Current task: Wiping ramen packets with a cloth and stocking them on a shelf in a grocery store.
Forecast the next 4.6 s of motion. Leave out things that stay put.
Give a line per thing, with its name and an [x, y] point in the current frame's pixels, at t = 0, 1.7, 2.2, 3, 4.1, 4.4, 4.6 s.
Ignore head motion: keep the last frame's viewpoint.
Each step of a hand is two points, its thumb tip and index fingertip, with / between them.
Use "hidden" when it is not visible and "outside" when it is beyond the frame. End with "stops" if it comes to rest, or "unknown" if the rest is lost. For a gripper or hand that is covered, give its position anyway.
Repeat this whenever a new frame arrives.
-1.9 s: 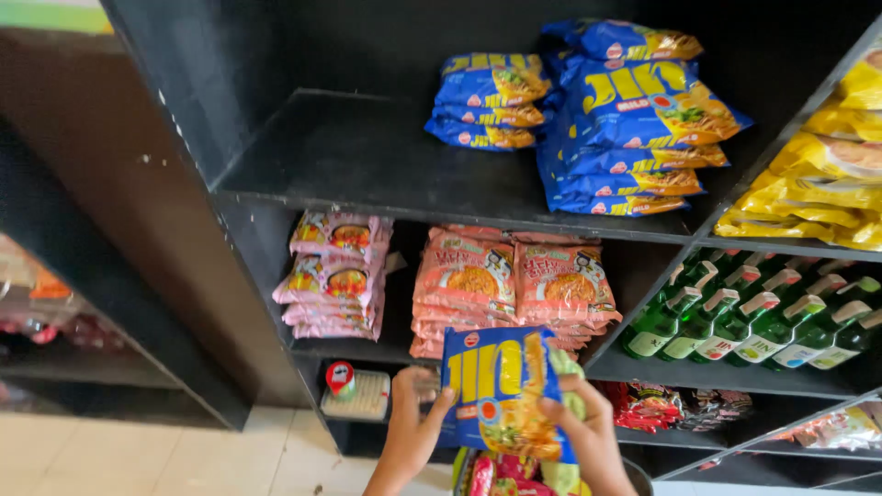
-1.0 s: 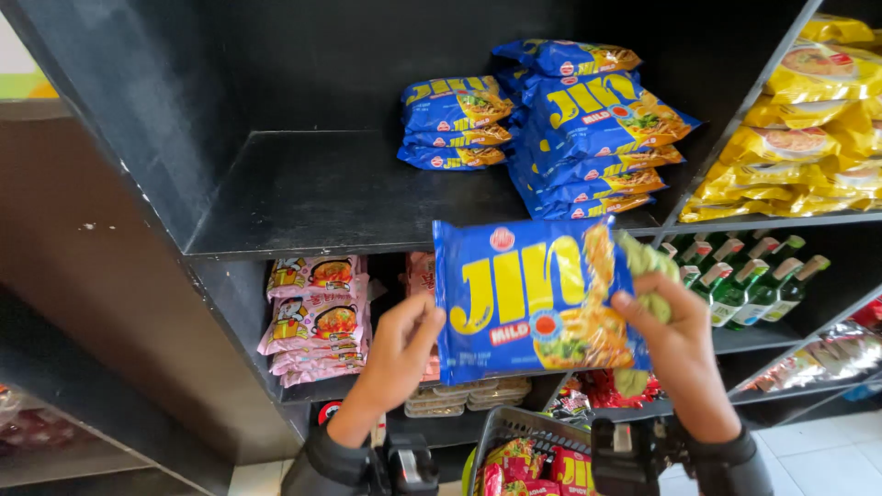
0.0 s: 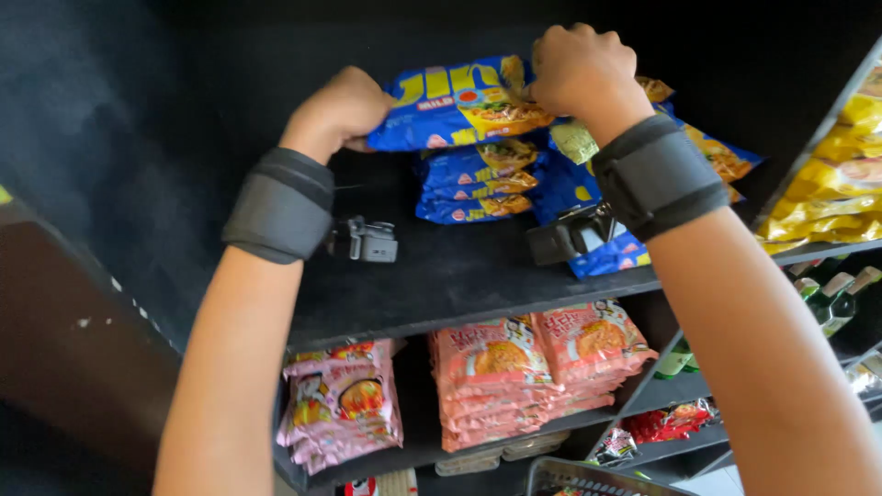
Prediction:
blue Jin Mild ramen packet: [455, 105] [496, 136] [503, 145] hidden hidden hidden hidden
light green cloth: [573, 138] hidden [572, 176] [786, 364] outside outside outside
left hand: [395, 97]/[390, 113] [495, 148]/[489, 125] [488, 161]/[495, 117] [720, 336]/[697, 324] outside outside outside
right hand: [534, 87]/[546, 58] [547, 99]/[545, 88] [540, 136]/[544, 117] [743, 338]/[753, 322] outside outside outside

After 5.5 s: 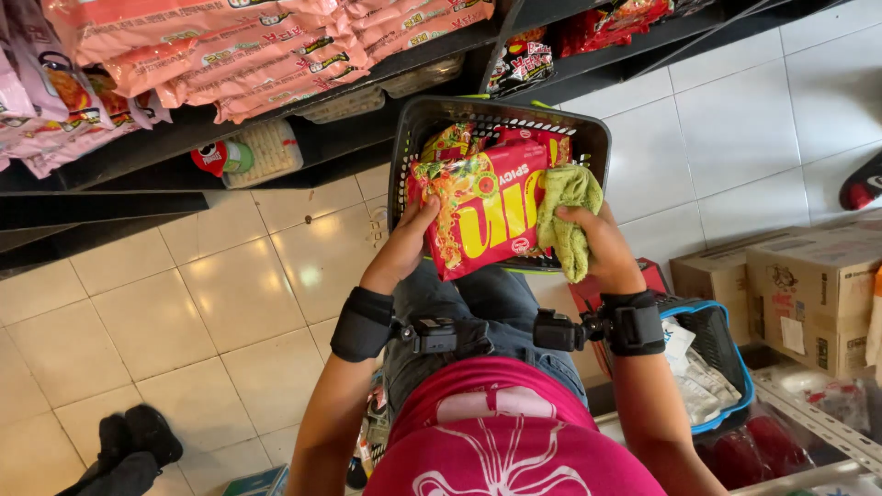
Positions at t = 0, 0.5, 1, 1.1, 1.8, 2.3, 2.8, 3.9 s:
light green cloth: [568, 214] [534, 188] [515, 162] [554, 158] [577, 183] [504, 205] [577, 163] [516, 155]
red Jin Spicy ramen packet: [485, 209] [479, 205] [470, 203] [472, 196] [469, 199] [446, 202] [471, 201] [461, 206]
left hand: [432, 199]/[448, 188] [450, 198]/[469, 181] [420, 192]/[444, 169] [409, 196]/[437, 175] [392, 197]/[407, 188] [476, 211]/[465, 181] [425, 177]/[411, 195] [427, 177]/[427, 191]
right hand: [563, 211]/[557, 180] [520, 203]/[554, 146] [509, 173]/[522, 142] [543, 149]/[551, 125] [551, 178]/[566, 152] [511, 221]/[507, 185] [539, 177]/[574, 145] [503, 164]/[526, 131]

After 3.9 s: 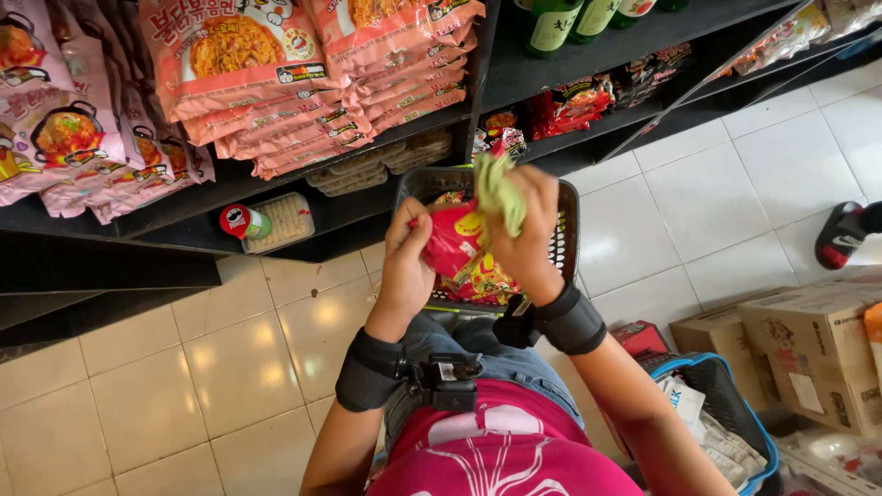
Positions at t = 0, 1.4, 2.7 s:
light green cloth: [499, 196] [481, 261] [365, 248]
red Jin Spicy ramen packet: [456, 238] [411, 189] [397, 227]
left hand: [426, 217]/[426, 229] [323, 205]/[335, 187] [361, 263]/[391, 242]
right hand: [490, 204]/[505, 176] [469, 244]/[459, 201] [367, 270]/[354, 220]

